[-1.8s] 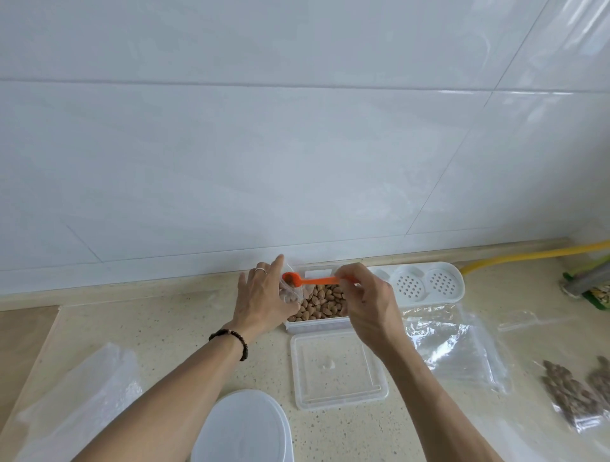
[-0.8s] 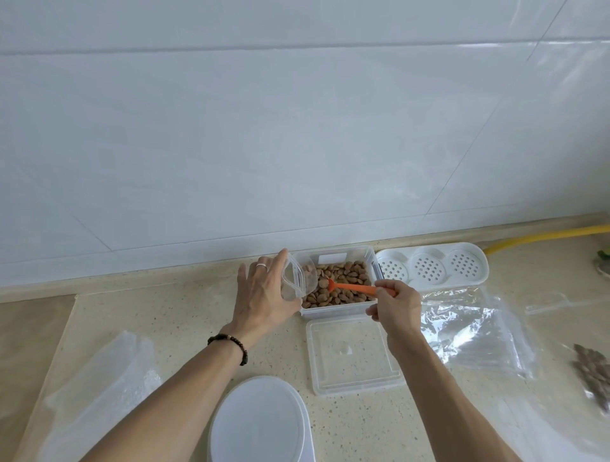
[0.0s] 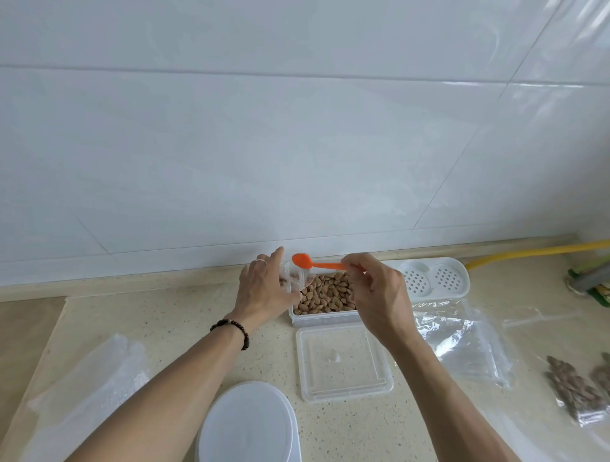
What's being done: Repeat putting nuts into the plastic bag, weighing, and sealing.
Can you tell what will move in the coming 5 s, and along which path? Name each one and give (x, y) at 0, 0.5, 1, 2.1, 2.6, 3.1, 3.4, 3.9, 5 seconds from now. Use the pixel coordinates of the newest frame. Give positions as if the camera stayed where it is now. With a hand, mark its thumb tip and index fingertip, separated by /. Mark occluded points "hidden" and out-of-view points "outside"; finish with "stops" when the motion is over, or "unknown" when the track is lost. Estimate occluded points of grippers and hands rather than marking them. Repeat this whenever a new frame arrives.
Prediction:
orange plastic spoon: (332, 266) (381, 280) outside outside stops
clear zip bag for nuts: (291, 281) (294, 292) (376, 415) (349, 426) (283, 431) (261, 442) stops
left hand: (299, 290)/(280, 245) (310, 307)/(286, 253) (391, 441)/(375, 348) (348, 428)/(346, 390) (242, 401)/(244, 414) (228, 408)/(230, 381) outside/(190, 436) outside (238, 455)/(235, 383)
right hand: (354, 266)/(343, 267) (410, 306)/(415, 298) outside (407, 389)/(396, 396) (346, 418)/(343, 415) (335, 394)/(352, 374) (292, 429)/(307, 378) outside/(288, 424) (345, 417)/(367, 384)

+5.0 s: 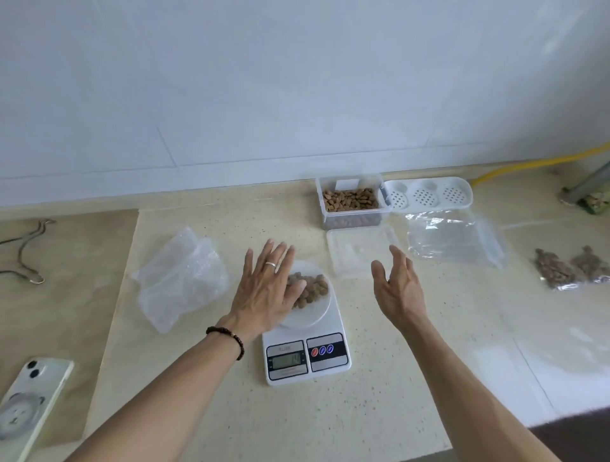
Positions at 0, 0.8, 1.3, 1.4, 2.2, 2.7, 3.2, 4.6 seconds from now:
clear zip bag for nuts: (315, 288) (331, 265) (348, 225) (355, 235) (413, 242) (436, 235) (526, 216) (609, 243)
left hand: (301, 278)/(290, 245) (347, 219)/(339, 232) (351, 182)/(345, 198) (364, 182)/(363, 196) (424, 189)/(413, 200) (433, 188)/(435, 196) (506, 170)/(508, 177) (560, 212)/(541, 200)
right hand: (374, 263)/(390, 247) (370, 262)/(366, 264) (382, 214)/(381, 226) (390, 210)/(387, 222) (449, 198)/(447, 213) (452, 195)/(451, 201) (509, 262)/(511, 253) (604, 241)/(609, 244)

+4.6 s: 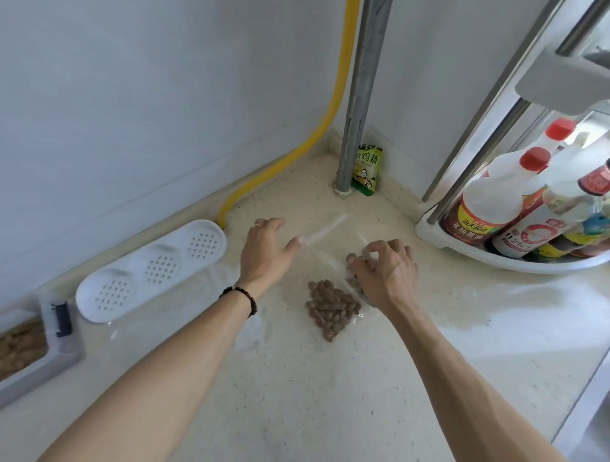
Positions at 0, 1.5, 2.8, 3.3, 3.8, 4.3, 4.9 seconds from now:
left hand: (301, 235)/(285, 221) outside outside outside outside outside outside
right hand: (354, 255)/(369, 248) outside/(12, 440) outside outside outside outside outside

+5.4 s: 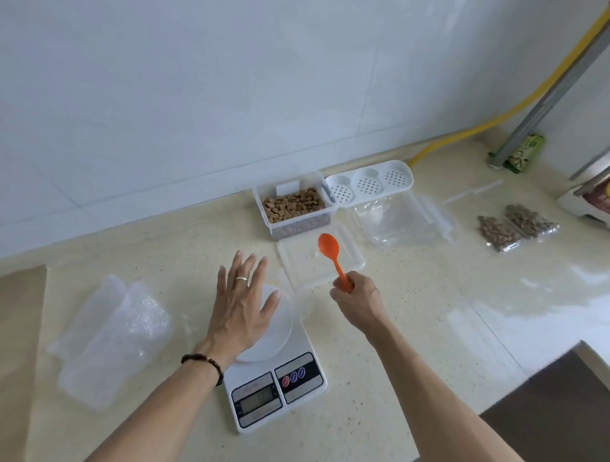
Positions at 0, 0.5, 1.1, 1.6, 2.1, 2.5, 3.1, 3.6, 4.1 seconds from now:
orange plastic spoon: (339, 270) (301, 244) (328, 198) (311, 203) (317, 193) (329, 180) (319, 203) (318, 174) (303, 175)
clear zip bag for nuts: (246, 319) (259, 290) (278, 237) (281, 231) (241, 215) (246, 212) (243, 209) (260, 199) (263, 181)
left hand: (275, 289)/(262, 261) (250, 261)/(259, 271) (238, 239)/(253, 248) (304, 265)/(273, 192) (274, 235)/(250, 196) (273, 225)/(247, 191) (271, 221)/(244, 184) (285, 213)/(264, 180) (293, 197)/(263, 166)
right hand: (337, 288)/(335, 288) (296, 276)/(291, 271) (325, 232)/(319, 228) (298, 234)/(293, 229) (332, 205)/(322, 212) (336, 171)/(335, 167) (337, 194)/(336, 191) (340, 165)/(338, 161) (325, 163)/(321, 162)

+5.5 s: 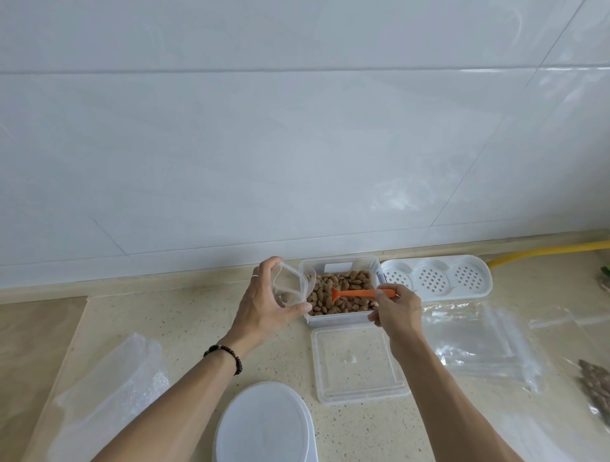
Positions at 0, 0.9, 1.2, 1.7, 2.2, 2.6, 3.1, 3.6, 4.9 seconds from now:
orange plastic spoon: (360, 293) (348, 272) (367, 257) (361, 294) (368, 293) (362, 270) (382, 257) (363, 301) (371, 262)
clear zip bag for nuts: (288, 286) (313, 278) (308, 279) (293, 292) (298, 289) (312, 280) (303, 282) (297, 289) (303, 279)
left hand: (311, 307)/(283, 259) (328, 296)/(310, 249) (322, 294)/(302, 249) (302, 308)/(290, 264) (304, 305)/(291, 259) (319, 296)/(300, 247) (314, 295)/(295, 251) (305, 306)/(292, 261) (319, 294)/(292, 246)
right hand: (380, 291)/(377, 287) (368, 268)/(360, 269) (395, 254)/(390, 250) (380, 291)/(374, 290) (395, 302)/(393, 295) (388, 267)/(382, 263) (410, 258)/(405, 254) (384, 296)/(377, 295) (403, 264)/(397, 257)

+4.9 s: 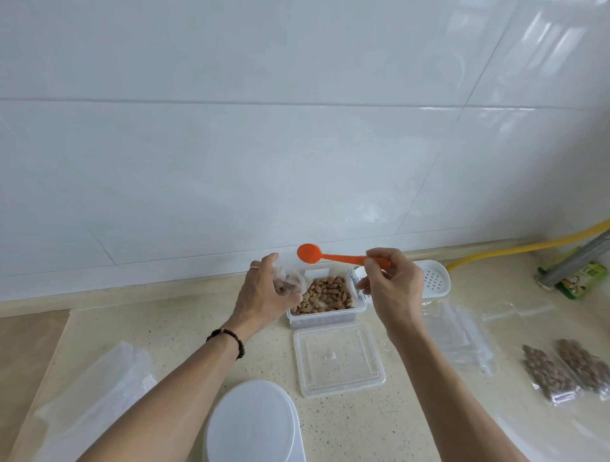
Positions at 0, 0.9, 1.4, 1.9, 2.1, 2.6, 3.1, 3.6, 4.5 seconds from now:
orange plastic spoon: (345, 258) outside outside outside outside outside outside outside hidden
clear zip bag for nuts: (287, 282) (364, 414) (381, 421) (334, 410) (310, 392) (273, 428) (266, 435) stops
left hand: (301, 293)/(277, 252) (374, 441)/(361, 366) (405, 457)/(374, 358) (332, 392)/(326, 372) (273, 375)/(281, 391) (247, 390)/(247, 398) (213, 457)/(206, 415) outside (248, 444)/(241, 384)
right hand: (372, 260)/(366, 255) outside (453, 412)/(436, 430) (391, 363)/(381, 379) (370, 352)/(366, 352) (326, 405)/(323, 408) (316, 396)/(329, 365) outside/(282, 417) (319, 399)/(336, 360)

